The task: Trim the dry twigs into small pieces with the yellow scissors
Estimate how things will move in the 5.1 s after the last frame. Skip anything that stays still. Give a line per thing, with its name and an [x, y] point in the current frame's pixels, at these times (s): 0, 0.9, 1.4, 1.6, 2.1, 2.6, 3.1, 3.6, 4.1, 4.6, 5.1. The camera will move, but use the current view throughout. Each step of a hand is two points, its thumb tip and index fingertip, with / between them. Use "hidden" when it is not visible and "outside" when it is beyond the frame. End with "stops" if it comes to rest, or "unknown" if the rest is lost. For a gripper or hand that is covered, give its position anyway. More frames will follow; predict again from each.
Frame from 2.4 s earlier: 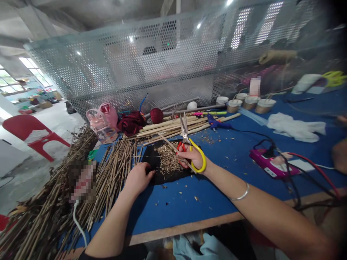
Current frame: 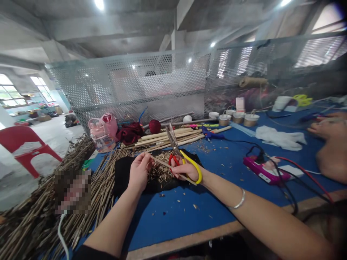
yellow and red handled scissors: [179, 155] [201, 144] [176, 156] [175, 157] [172, 165] [172, 166] [172, 168] [169, 165] [169, 166] [169, 165] [165, 161]
dry twig: [170, 168] [172, 154] [171, 206] [166, 208] [172, 192] [174, 192] [174, 193] [173, 191] [173, 190] [172, 190] [170, 190]
left hand: [150, 155]/[150, 156] [157, 159]/[153, 159] [175, 173]/[175, 165] [174, 176]/[174, 167] [163, 162]/[165, 164] [165, 162]/[165, 167] [165, 163]/[164, 170] [163, 161]/[165, 167] [161, 162]/[164, 169] [162, 161]/[162, 168] [160, 161]/[160, 168]
right hand: [172, 170]/[174, 168] [187, 144]/[191, 144] [169, 170]/[172, 166] [167, 165]/[171, 165] [165, 176]/[171, 166] [166, 181]/[171, 167] [164, 179]/[170, 172] [162, 179]/[170, 166] [161, 179]/[171, 171] [163, 174]/[171, 170] [159, 175]/[165, 161]

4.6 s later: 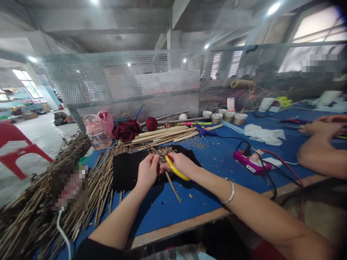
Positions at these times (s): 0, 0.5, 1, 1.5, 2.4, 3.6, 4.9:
right hand: [161, 167]/[169, 164] [157, 168]/[163, 156] [159, 167]/[166, 158] [161, 173]/[164, 157] [157, 169]/[166, 159] [159, 166]/[167, 157] [159, 168]/[164, 158]

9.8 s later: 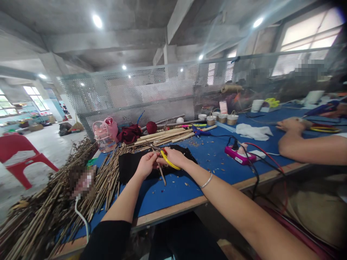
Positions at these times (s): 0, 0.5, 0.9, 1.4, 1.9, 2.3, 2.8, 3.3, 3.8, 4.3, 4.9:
left hand: [160, 154]/[160, 155] [159, 154]/[160, 156] [159, 154]/[160, 156] [159, 154]/[159, 157] stops

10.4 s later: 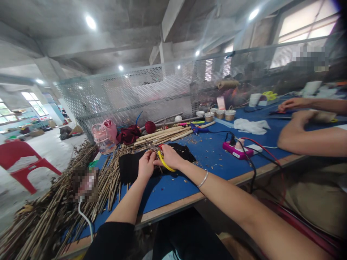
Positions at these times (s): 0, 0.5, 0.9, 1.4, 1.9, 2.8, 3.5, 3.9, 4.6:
right hand: [154, 163]/[160, 151] [154, 162]/[161, 154] [154, 163]/[160, 152] [155, 160]/[163, 155] [157, 156]/[164, 153] [155, 164]/[162, 153] stops

